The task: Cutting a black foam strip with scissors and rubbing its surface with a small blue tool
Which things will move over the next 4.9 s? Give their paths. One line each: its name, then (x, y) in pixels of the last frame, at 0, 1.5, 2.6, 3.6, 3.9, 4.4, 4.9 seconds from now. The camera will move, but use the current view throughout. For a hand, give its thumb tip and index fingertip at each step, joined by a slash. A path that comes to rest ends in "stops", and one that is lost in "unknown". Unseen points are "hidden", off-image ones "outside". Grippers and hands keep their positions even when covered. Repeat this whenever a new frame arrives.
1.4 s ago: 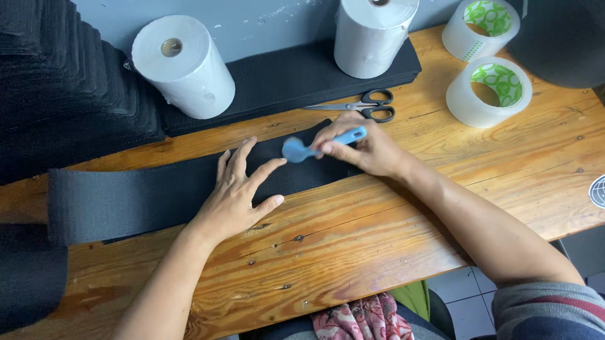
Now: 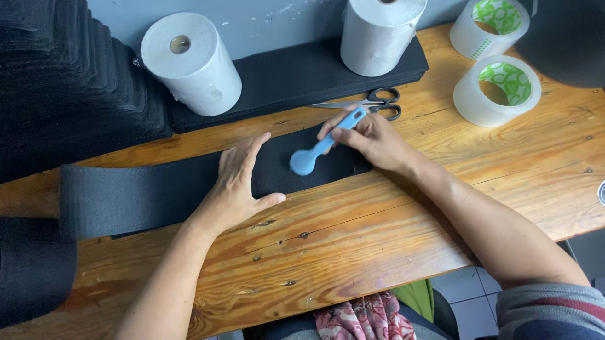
small blue brush: (326, 143) (389, 120) (370, 209) stops
plain black foam strip: (203, 183) (202, 183) (204, 183) (237, 154) (248, 149) (232, 167) (234, 165)
left hand: (282, 197)/(268, 133) (281, 184)/(281, 147) (270, 173)/(271, 166) (243, 185)/(248, 128) (245, 190)/(246, 130) (242, 194)/(237, 135) (246, 191)/(239, 144)
right hand: (331, 132)/(319, 136) (389, 92)/(377, 107) (320, 153)/(309, 113) (358, 106)/(368, 101) (384, 101)/(385, 94) (379, 130)/(374, 118) (377, 133)/(365, 126)

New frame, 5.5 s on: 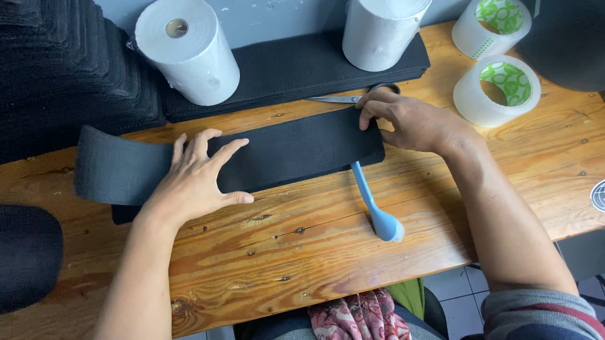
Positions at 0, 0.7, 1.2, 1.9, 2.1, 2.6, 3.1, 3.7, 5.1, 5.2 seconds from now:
small blue brush: (372, 207) (372, 207) (376, 207) (352, 137) (361, 110) (364, 100) (370, 100) (364, 126) stops
left hand: (255, 201)/(245, 143) (271, 189)/(270, 146) stops
right hand: (378, 135)/(367, 126) (361, 156)/(358, 143) (354, 190)/(357, 171) (352, 131)/(358, 124) (357, 95)/(364, 97) (373, 87)/(374, 88) (377, 85)/(376, 84) (384, 129)/(366, 125) (368, 125)/(354, 117) (368, 124)/(356, 118)

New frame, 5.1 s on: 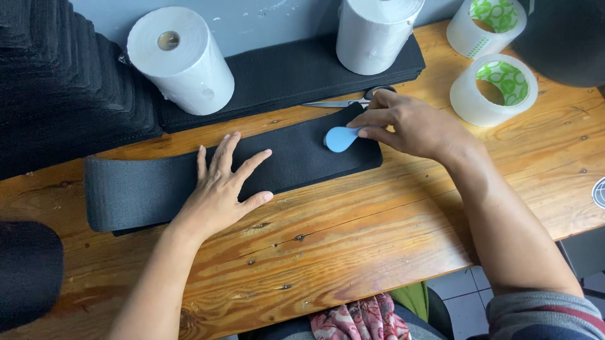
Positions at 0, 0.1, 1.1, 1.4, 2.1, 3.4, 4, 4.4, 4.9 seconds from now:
small blue brush: (354, 134) (356, 131) (370, 121) (330, 145) (324, 125) (315, 146) (331, 117) (336, 116) (349, 118)
plain black foam strip: (233, 173) (233, 173) (233, 173) (220, 173) (234, 170) (232, 166) (235, 167) (236, 167) (230, 165)
left hand: (268, 195)/(269, 153) (268, 194)/(268, 153) (268, 195)/(269, 152) (271, 193)/(269, 151) (273, 194)/(270, 150) (275, 191)/(266, 143) (274, 193)/(265, 143) (274, 193)/(265, 145) (266, 190)/(259, 143)
right hand: (365, 129)/(351, 122) (365, 129)/(354, 123) (377, 119)/(378, 113) (344, 148)/(338, 137) (336, 128)/(327, 112) (328, 150)/(317, 137) (344, 119)/(338, 107) (348, 117)/(342, 109) (367, 118)/(358, 110)

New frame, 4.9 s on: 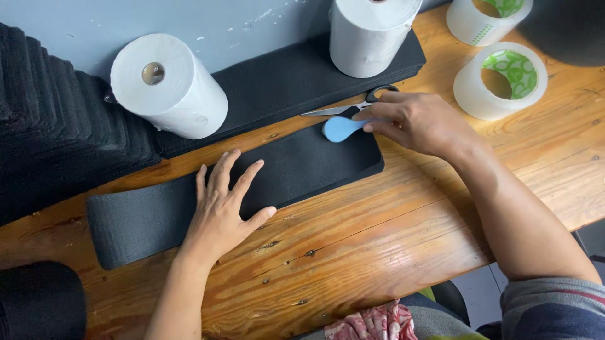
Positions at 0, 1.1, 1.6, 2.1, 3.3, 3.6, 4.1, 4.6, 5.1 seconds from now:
small blue brush: (350, 127) (353, 129) (350, 133) (342, 138) (334, 153) (343, 119) (337, 128) (328, 147) (325, 148)
plain black foam strip: (233, 188) (223, 188) (224, 189) (224, 192) (192, 197) (192, 196) (195, 195) stops
left hand: (272, 208)/(260, 162) (273, 209)/(256, 160) (272, 209)/(259, 161) (291, 216)/(286, 173) (311, 197)/(307, 163) stops
right hand: (368, 125)/(358, 116) (360, 144)/(367, 125) (363, 141)/(369, 124) (357, 142)/(361, 128) (340, 156)/(342, 146) (352, 126)/(350, 113) (346, 135)/(346, 123) (337, 150)/(340, 144) (332, 151)/(329, 143)

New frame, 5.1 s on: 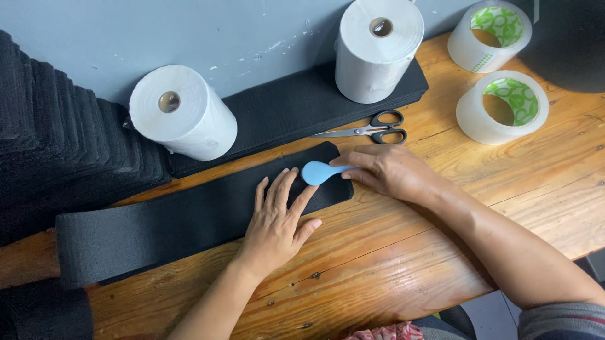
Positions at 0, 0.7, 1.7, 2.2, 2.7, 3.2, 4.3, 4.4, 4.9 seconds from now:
small blue brush: (329, 171) (337, 147) (350, 138) (338, 143) (353, 162) (356, 147) (346, 144) (348, 142) (367, 157)
plain black foam strip: (204, 215) (205, 215) (203, 227) (204, 225) (202, 226) (203, 229) (215, 221) stops
left hand: (319, 220)/(316, 184) (319, 220)/(316, 182) (307, 211)/(306, 177) (309, 211)/(308, 178) (310, 211)/(308, 177) (310, 213)/(308, 178) stops
right hand: (336, 174)/(333, 166) (344, 153)/(342, 143) (362, 144)/(359, 135) (347, 150)/(346, 140) (364, 160)/(365, 156) (365, 149)/(366, 144) (357, 149)/(356, 139) (358, 147)/(357, 138) (372, 156)/(377, 148)

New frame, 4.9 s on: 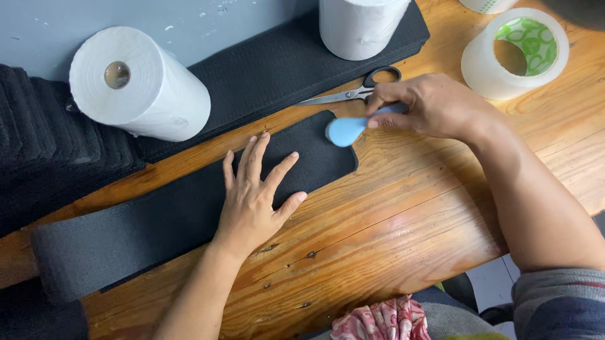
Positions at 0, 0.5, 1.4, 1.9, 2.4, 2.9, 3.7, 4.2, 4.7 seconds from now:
small blue brush: (360, 125) (361, 124) (371, 154) (359, 155) (362, 146) (368, 118) (342, 111) (336, 128) (337, 125)
plain black foam strip: (197, 208) (199, 208) (196, 210) (196, 209) (197, 210) (197, 210) (197, 210) (203, 207) (211, 203)
right hand: (366, 124)/(371, 114) (374, 122)/(369, 115) (380, 154)/(382, 153) (358, 155)/(358, 151) (367, 146)/(370, 138) (380, 117)/(382, 110) (351, 116)/(354, 104) (339, 130)/(348, 121) (345, 126)/(349, 116)

